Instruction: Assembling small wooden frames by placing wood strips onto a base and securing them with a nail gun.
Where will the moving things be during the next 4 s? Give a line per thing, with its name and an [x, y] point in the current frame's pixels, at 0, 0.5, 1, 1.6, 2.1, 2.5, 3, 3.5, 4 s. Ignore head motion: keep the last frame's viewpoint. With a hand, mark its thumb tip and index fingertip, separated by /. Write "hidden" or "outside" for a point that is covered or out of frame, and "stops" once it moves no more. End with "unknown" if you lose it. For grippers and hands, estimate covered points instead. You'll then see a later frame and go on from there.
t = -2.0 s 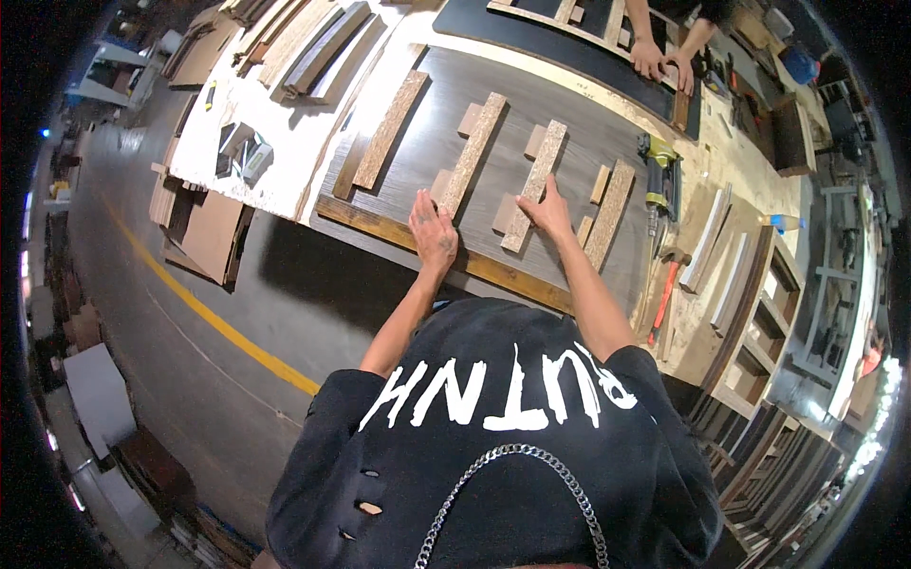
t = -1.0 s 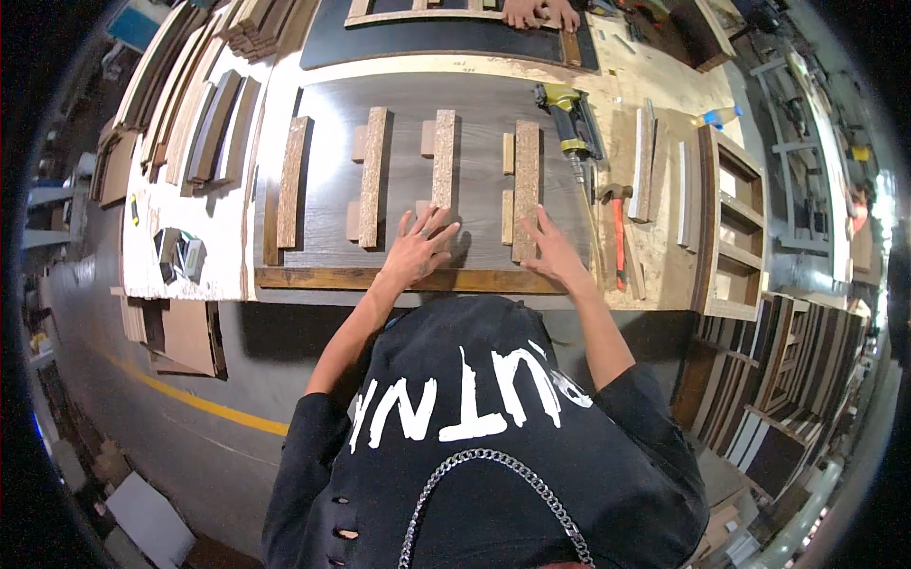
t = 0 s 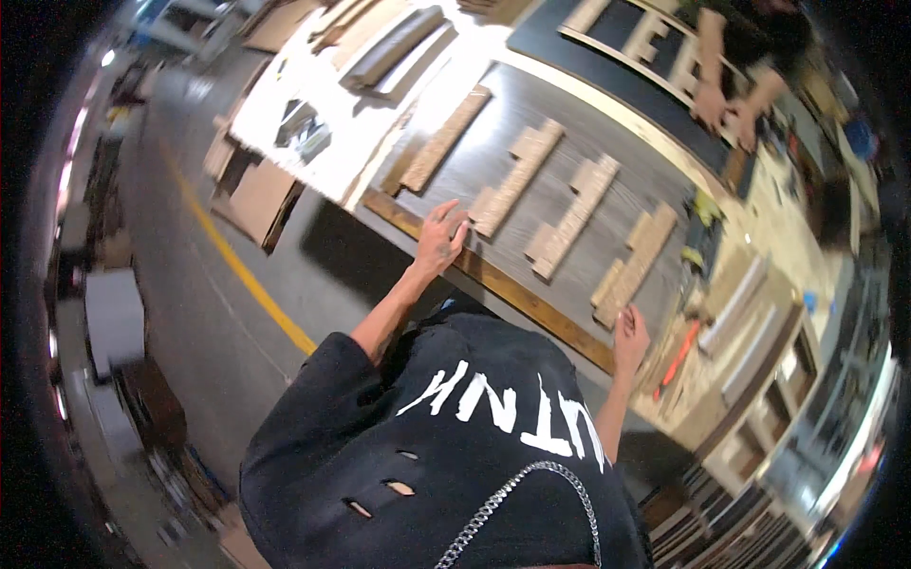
long particleboard strip: hidden hidden hidden hidden hidden outside outside [433, 4] [428, 1]
left hand: [462, 223]/[462, 213] [366, 87]/[359, 74] [363, 72]/[348, 58] [354, 36]/[347, 25] [366, 30]/[365, 23] [376, 35]/[373, 28] [363, 49]/[368, 40] [356, 44]/[355, 47] [363, 51]/[358, 55]
right hand: [617, 313]/[626, 305] [572, 343]/[563, 347] [511, 361]/[504, 359] [465, 371]/[474, 381] [437, 358]/[445, 370] [432, 357]/[439, 367] [412, 352]/[417, 358] [389, 357]/[392, 361] [388, 347]/[391, 348]

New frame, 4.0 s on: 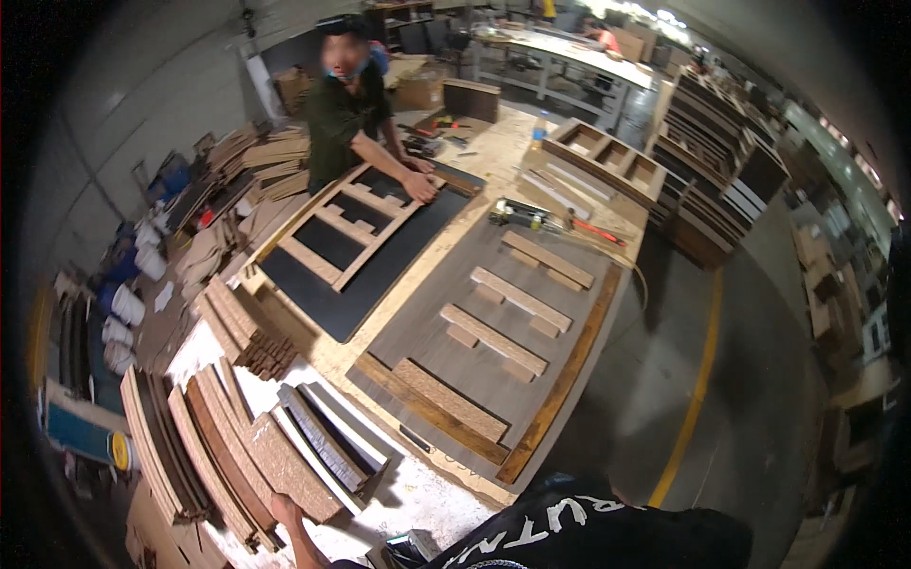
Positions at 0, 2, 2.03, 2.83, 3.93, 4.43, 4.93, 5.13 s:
long particleboard strip: [239, 404] [577, 344] [575, 341] [562, 346] [558, 358] [561, 360] [563, 370] [563, 370]
long particleboard strip: hidden [672, 394] [670, 390] [662, 358] [645, 317] [604, 268] [472, 288] [451, 290]
left hand: [280, 492]/[281, 498] [533, 424]/[519, 420] [535, 421]/[521, 417] [528, 415]/[516, 409] [540, 403]/[532, 390] [531, 395]/[522, 382] [463, 313]/[447, 297] [436, 319]/[429, 305]
right hand: [603, 488]/[602, 487] [682, 377]/[672, 379] [681, 376]/[672, 379] [676, 336]/[663, 341] [649, 293]/[637, 300] [604, 268]/[600, 271] [494, 276]/[479, 267] [473, 281]/[458, 274]

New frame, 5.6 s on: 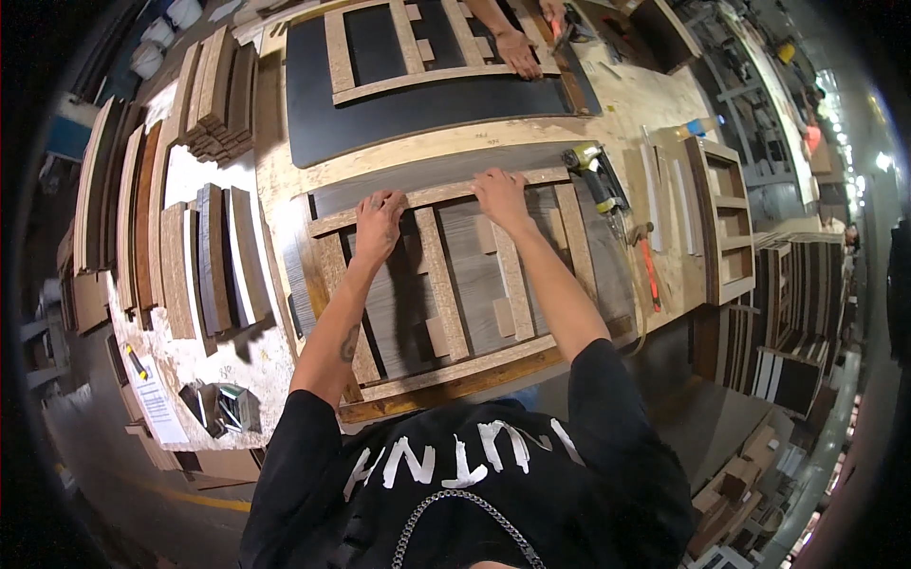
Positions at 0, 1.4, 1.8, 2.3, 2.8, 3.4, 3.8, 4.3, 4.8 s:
long particleboard strip: [484, 363] [484, 363] [484, 346] [484, 341] [488, 342] [488, 343] [487, 340] [501, 332] [496, 335]
left hand: [398, 211]/[401, 194] [401, 224]/[390, 196] [404, 237]/[383, 209] [450, 338]/[449, 308] [445, 362]/[456, 339] [450, 370]/[457, 343] [454, 369]/[447, 339] [461, 364]/[431, 334] [464, 372]/[436, 341]
right hand: [477, 189]/[478, 178] [460, 231]/[473, 204] [497, 308]/[515, 289] [500, 328]/[519, 311] [495, 337]/[514, 318] [501, 347]/[518, 326] [502, 350]/[510, 330] [570, 324]/[572, 312] [564, 297]/[578, 279]

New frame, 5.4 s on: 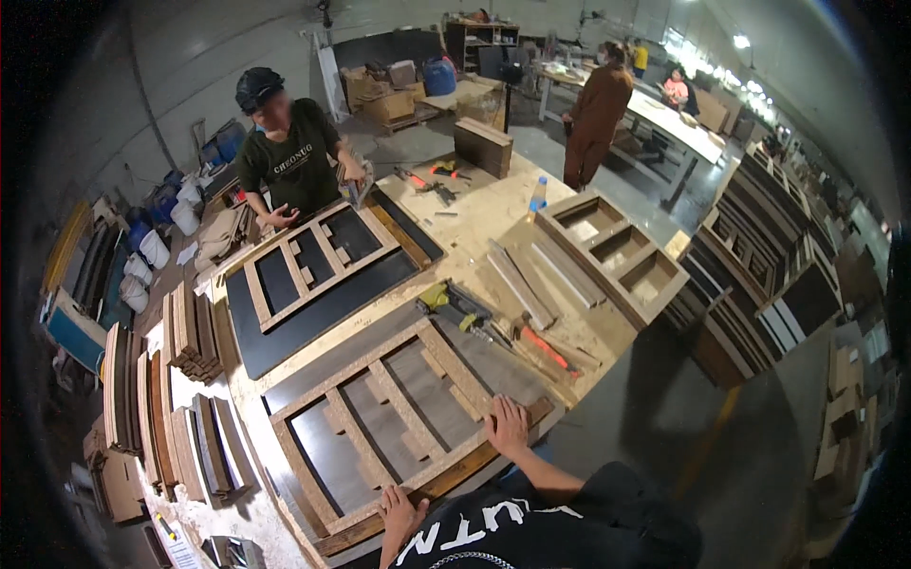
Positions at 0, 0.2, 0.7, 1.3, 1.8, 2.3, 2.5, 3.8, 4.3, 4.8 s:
long particleboard strip: [441, 464] [433, 480] [432, 473] [430, 472] [428, 474] [425, 479] [425, 480] [434, 488] stops
left hand: [429, 500]/[396, 487] [431, 506]/[403, 492] [426, 499]/[403, 487] [427, 495]/[408, 485] [430, 493]/[411, 484] [426, 439]/[411, 427] [424, 379]/[415, 379] [438, 343]/[409, 329] stops
right hand: [488, 416]/[498, 395] [486, 424]/[496, 403] [483, 422]/[497, 399] [485, 421]/[502, 410] [485, 422]/[504, 409] [488, 423]/[507, 408] [489, 422]/[509, 410] [489, 426]/[509, 423] stops

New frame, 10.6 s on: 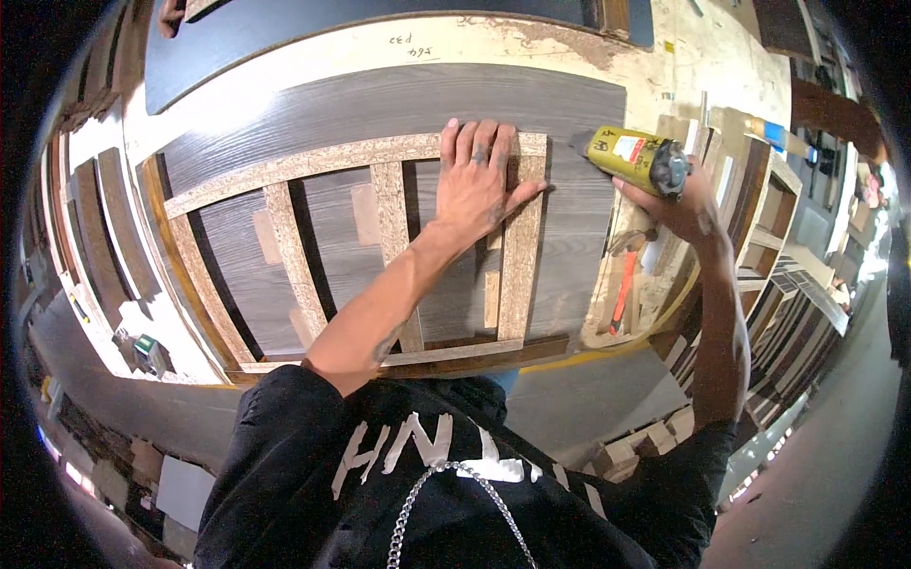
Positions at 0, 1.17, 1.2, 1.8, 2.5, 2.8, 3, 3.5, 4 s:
long particleboard strip: [349, 154] [336, 157] [342, 155] [339, 147] [331, 141] [333, 140] [331, 138] [340, 144] [348, 141]
short particleboard crosspiece with two blocks: [521, 249] [515, 266] [517, 266] [501, 257] [487, 253] [487, 254] [493, 250] [504, 258] [518, 252]
left hand: [544, 188]/[507, 128] [510, 174]/[490, 127] [513, 174]/[492, 126] [494, 156]/[485, 113] [486, 149]/[483, 109] [487, 146]/[487, 108] [480, 139]/[480, 102] [477, 145]/[479, 109] [498, 154]/[501, 115]
right hand: [620, 188]/[625, 160] [525, 168]/[527, 150] [524, 167]/[526, 151] [498, 149]/[526, 138] [487, 150]/[521, 139] [487, 150]/[521, 141] [486, 150]/[517, 141] [488, 157]/[520, 149] [504, 160]/[533, 152]

